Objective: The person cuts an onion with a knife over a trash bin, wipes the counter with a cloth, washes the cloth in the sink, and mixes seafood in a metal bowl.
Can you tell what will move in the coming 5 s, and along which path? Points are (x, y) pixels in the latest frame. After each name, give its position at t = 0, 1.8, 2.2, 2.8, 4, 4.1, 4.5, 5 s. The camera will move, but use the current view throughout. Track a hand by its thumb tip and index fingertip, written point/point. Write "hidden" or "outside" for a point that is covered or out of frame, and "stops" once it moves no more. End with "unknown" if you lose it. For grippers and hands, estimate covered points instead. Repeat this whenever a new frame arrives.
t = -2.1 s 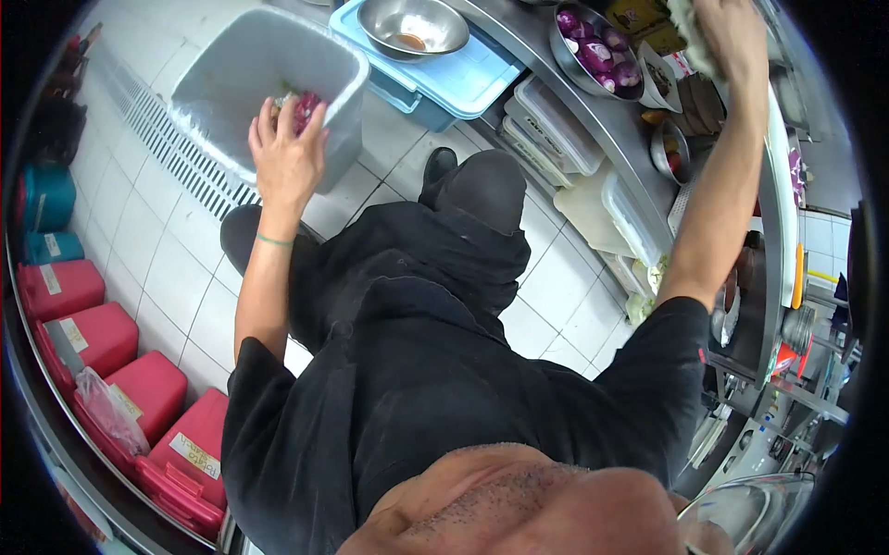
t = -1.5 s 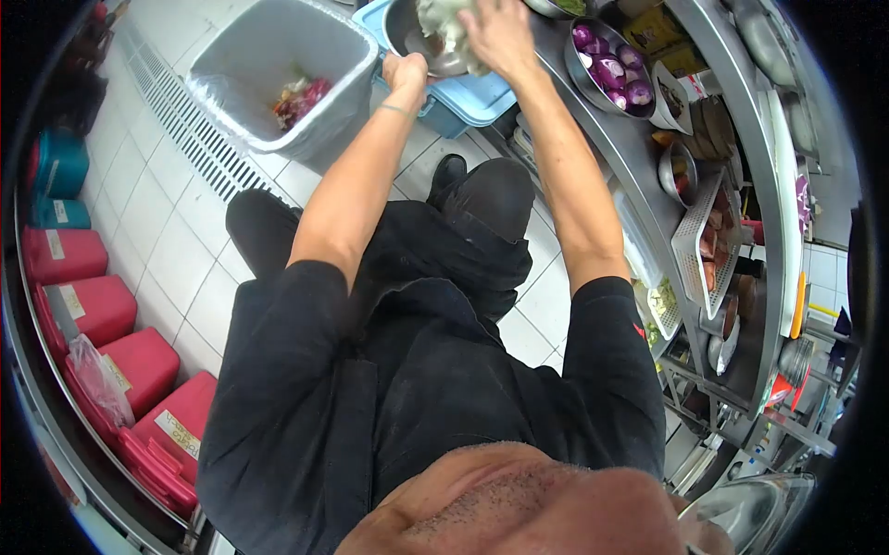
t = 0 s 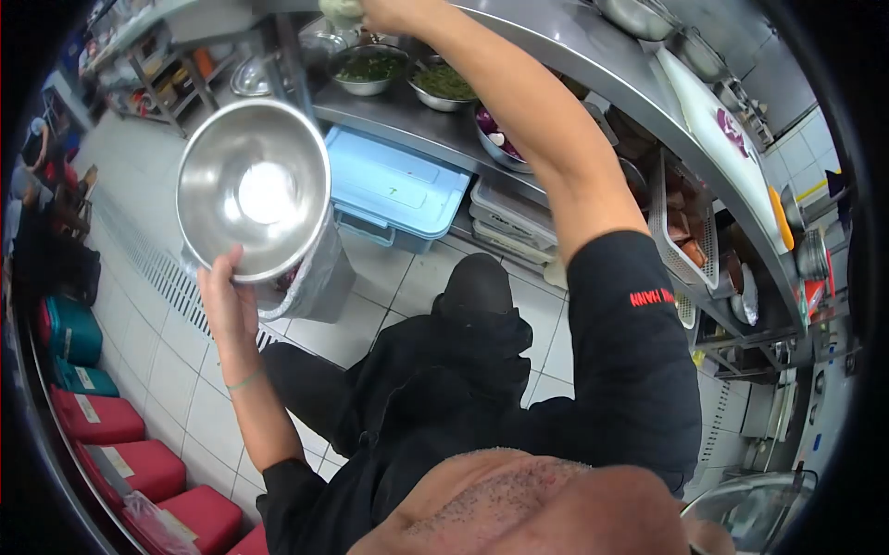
small steel mixing bowl: (254, 189) hidden (408, 336) (224, 229) hidden hidden hidden (797, 458)
pale green cloth: (342, 12) hidden hidden (492, 480) hidden hidden hidden hidden

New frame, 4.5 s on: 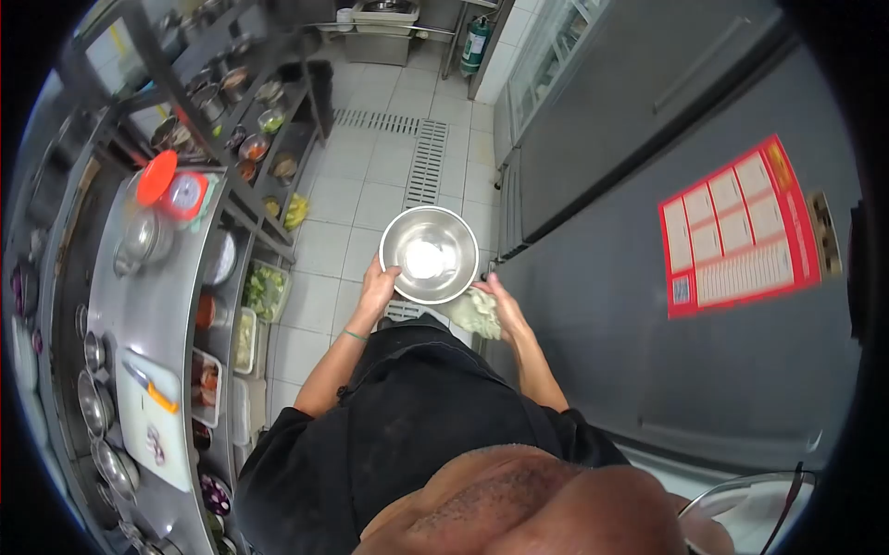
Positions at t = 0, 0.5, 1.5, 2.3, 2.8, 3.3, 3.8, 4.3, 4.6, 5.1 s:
small steel mixing bowl: (429, 254) (369, 120) (354, 6) outside outside outside stops
pale green cloth: (475, 314) (494, 157) outside outside outside outside outside outside outside outside
left hand: (395, 269)/(391, 249) (347, 133)/(345, 135) (343, 13)/(341, 19) outside outside outside outside outside outside outside
right hand: (488, 278)/(468, 283) (523, 153)/(501, 145) outside outside outside outside outside outside outside outside

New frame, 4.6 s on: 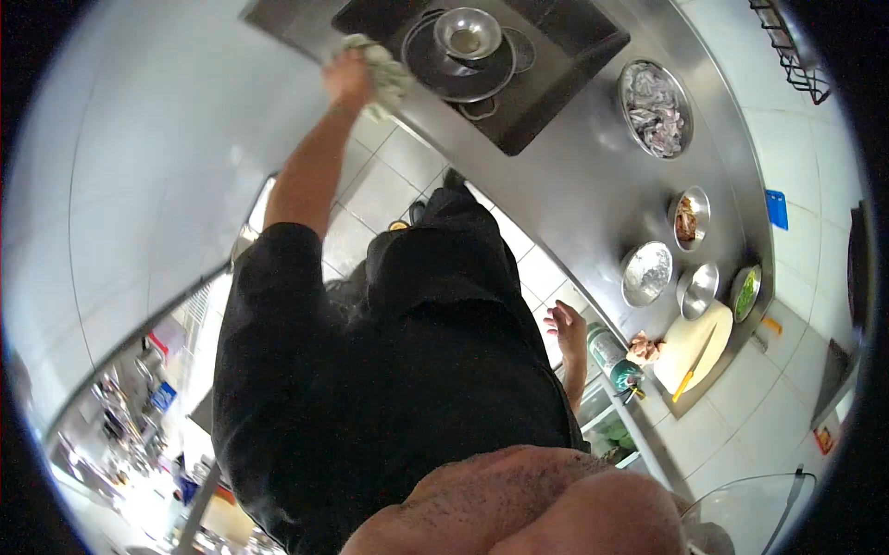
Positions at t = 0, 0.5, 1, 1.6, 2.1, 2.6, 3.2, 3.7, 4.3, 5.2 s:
pale green cloth: (378, 72) outside outside outside outside outside outside outside outside hidden
left hand: (362, 72)/(356, 55) (316, 25)/(309, 5) outside outside outside unknown
right hand: (555, 304)/(555, 299) outside outside (607, 7)/(601, 8) outside unknown

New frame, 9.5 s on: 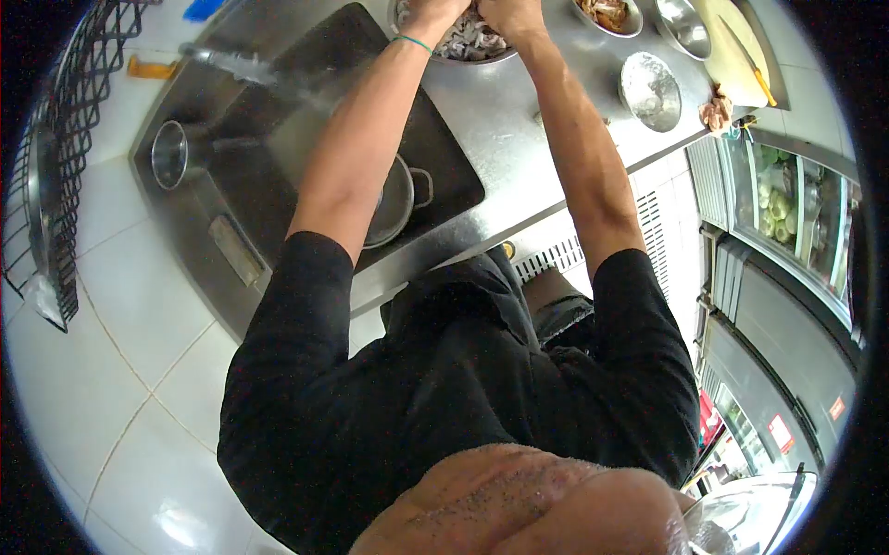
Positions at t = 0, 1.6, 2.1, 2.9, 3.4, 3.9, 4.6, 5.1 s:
metal colander of sliced onion: (467, 31) (467, 31) (467, 31) (467, 31) (467, 31) (467, 18) (239, 139) (241, 143)
left hand: outside outside outside outside (380, 20)/(370, 12) (396, 15)/(392, 20) (251, 101)/(266, 88) (245, 127)/(251, 113)
right hand: outside (476, 6)/outside (460, 16)/outside (440, 9)/outside (525, 20)/(542, 15) (527, 18)/(530, 26) (293, 58)/(298, 21) (246, 102)/(244, 88)

